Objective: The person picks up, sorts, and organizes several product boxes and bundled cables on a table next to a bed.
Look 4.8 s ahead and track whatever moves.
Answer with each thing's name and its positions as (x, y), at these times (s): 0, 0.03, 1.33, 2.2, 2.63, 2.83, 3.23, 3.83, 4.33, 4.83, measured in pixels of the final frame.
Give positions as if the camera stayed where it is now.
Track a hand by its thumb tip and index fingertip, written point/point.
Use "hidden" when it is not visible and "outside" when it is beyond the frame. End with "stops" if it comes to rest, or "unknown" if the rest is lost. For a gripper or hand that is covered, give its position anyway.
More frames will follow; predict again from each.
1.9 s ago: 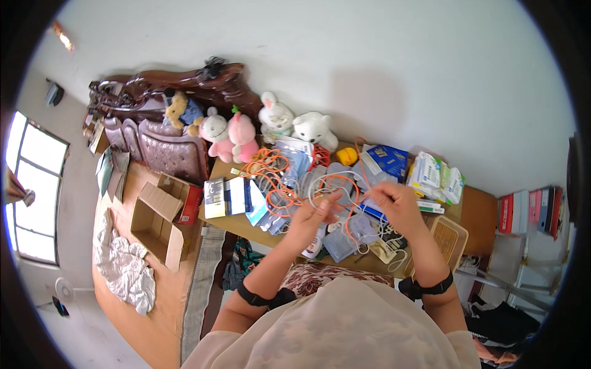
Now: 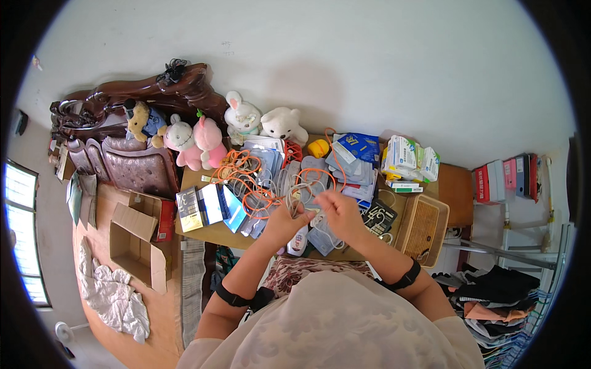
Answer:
white cable (medium length): (305, 197) (304, 198) (297, 202) (211, 179) (278, 181) (293, 189) (309, 221) (304, 213) (320, 224) (308, 197)
left hand: (309, 208)/(302, 212) (310, 210)/(302, 213) (303, 213)/(294, 192) (189, 177)/(214, 177) (273, 167)/(279, 172) (297, 187)/(293, 186) (318, 220)/(323, 222) (296, 197)/(308, 209) (317, 218)/(317, 222) (296, 183)/(286, 186)
right hand: (318, 203)/(318, 202) (320, 199)/(320, 199) (315, 201)/(315, 200) (314, 212)/(315, 209) (293, 222)/(289, 212) (308, 215)/(311, 214) (310, 213)/(313, 208) (304, 199)/(310, 198) (315, 186)/(316, 201) (301, 224)/(310, 221)

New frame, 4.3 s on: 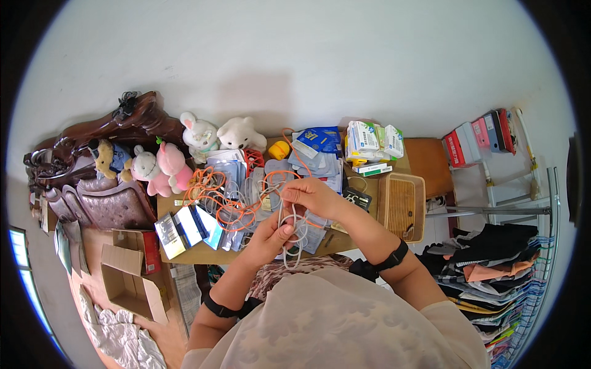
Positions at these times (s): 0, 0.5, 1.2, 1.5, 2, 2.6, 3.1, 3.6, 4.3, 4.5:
white cable (medium length): (292, 231) (279, 206) (297, 225) (295, 213) (311, 198) (337, 222) (373, 218) (395, 204) stops
long white cable: (351, 200) (351, 200) (351, 200) (351, 200) (351, 200) (351, 200) (351, 200) (370, 182) (252, 161) (237, 162)
left hand: (290, 225)/(293, 228) (267, 194)/(258, 198) (295, 228)/(288, 221) (291, 213)/(286, 201) (303, 205)/(300, 199) (330, 213)/(334, 216) (338, 222)/(334, 214) (319, 186)/(319, 192) (219, 209)/(221, 209) (193, 212)/(201, 215)
right hand: (282, 194)/(287, 207) (280, 232)/(288, 228) (292, 201)/(295, 208) (294, 195)/(292, 201) (314, 202)/(315, 191) (341, 216)/(338, 210) (380, 213)/(379, 210) (370, 210)/(372, 195) (423, 80)/(413, 99) (396, 67)/(384, 73)

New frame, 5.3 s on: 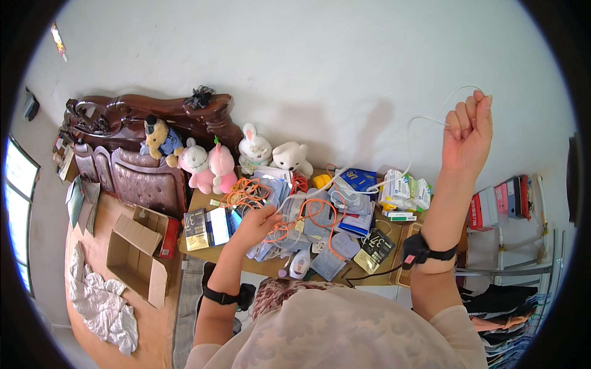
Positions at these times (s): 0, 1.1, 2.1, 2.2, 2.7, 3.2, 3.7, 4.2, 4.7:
long white cable: (356, 175) (298, 172) (270, 199) (270, 198) (261, 196) (292, 203) (295, 209) (301, 200) (284, 194)
left hand: (279, 215)/(275, 220) (303, 214)/(299, 197) (253, 189)/(274, 188) (256, 188)/(276, 183) (253, 190)/(265, 195) (304, 217)/(307, 217) (310, 226)/(310, 228) (315, 219)/(303, 201) (297, 204)/(284, 184)
right hand: (487, 97)/(470, 89) (313, 167)/(305, 181) (281, 221)/(290, 222) (283, 217)/(287, 221) (284, 225)/(287, 225) (294, 197)/(298, 194) (298, 213)/(291, 208) (311, 190)/(307, 201) (301, 198)/(298, 211)

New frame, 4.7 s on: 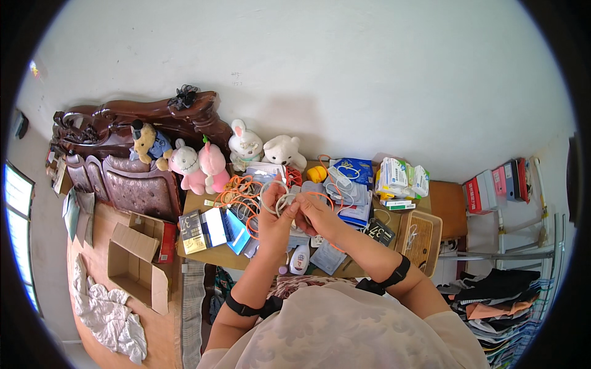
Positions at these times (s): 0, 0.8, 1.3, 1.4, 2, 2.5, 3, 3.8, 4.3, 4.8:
long white cable: (280, 199) (281, 196) (269, 199) (270, 202) (285, 207) (294, 235) (293, 216) (286, 214) (263, 208) (262, 203)
left hand: (295, 203)/(280, 182) (290, 203)/(302, 210) (274, 193)/(283, 190) (269, 194)/(280, 189) (292, 218)/(291, 208) (321, 246)/(320, 239) (319, 229)/(318, 234) (301, 221)/(297, 207) (236, 197)/(266, 196) (272, 198)/(277, 204)
right hand: (299, 196)/(297, 209) (291, 219)/(289, 220) (303, 197)/(301, 210) (300, 199)/(298, 210) (312, 201)/(311, 197) (300, 218)/(302, 216) (299, 209)/(301, 207) (309, 215)/(312, 209) (310, 221)/(315, 226) (316, 225)/(315, 218)

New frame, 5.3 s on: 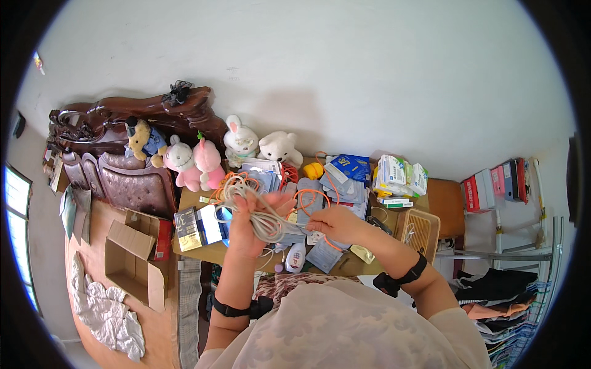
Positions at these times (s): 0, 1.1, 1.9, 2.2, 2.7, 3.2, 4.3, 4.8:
long white cable: (256, 210) (270, 213) (288, 204) (315, 223) (300, 203) (311, 214) (391, 236) (403, 240)
left hand: (231, 193)/(257, 200) (286, 212)/(269, 207) (287, 216)/(279, 205) (305, 231)/(296, 208) (298, 210)/(295, 202) (306, 219)/(302, 211) (378, 244)/(380, 226) (293, 254)/(290, 248)
right hand: (311, 228)/(315, 226) (299, 254)/(302, 253) (309, 242)/(312, 240) (315, 209)/(309, 202) (305, 229)/(298, 219) (315, 229)/(322, 230) (389, 226)/(385, 229) (389, 241)/(393, 239)

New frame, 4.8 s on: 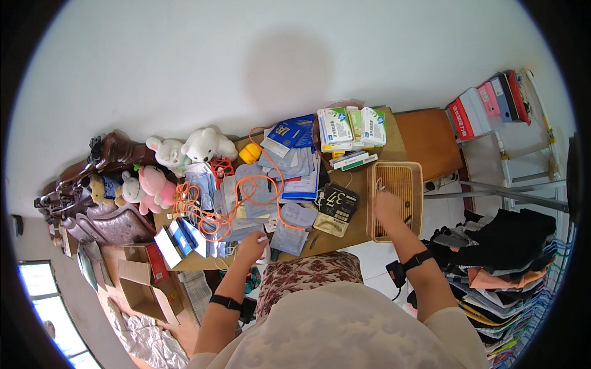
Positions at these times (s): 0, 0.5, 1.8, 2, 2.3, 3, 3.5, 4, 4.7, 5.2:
long white cable: (373, 213) (392, 211) stops
short white cable with plug: (344, 179) (345, 181) (306, 169) (294, 185) (260, 199) (219, 209) (230, 210) (226, 209) (183, 218) (219, 233)
left hand: (269, 242)/(265, 236) (285, 243)/(283, 236) (283, 194)/(284, 182) (257, 194)/(257, 187) (273, 203)/(270, 185) (196, 198)/(199, 192) (229, 208)/(231, 205) (219, 205)/(227, 204) (197, 210)/(212, 207) (226, 217)/(245, 223)
right hand: (372, 203)/(377, 200) (333, 191)/(334, 186) (324, 164)/(319, 168) (315, 169)/(314, 176) (282, 191)/(283, 191) (276, 198)/(264, 190) (282, 199)/(267, 197) (269, 213)/(259, 187) (242, 223)/(220, 196) (234, 221)/(240, 208)

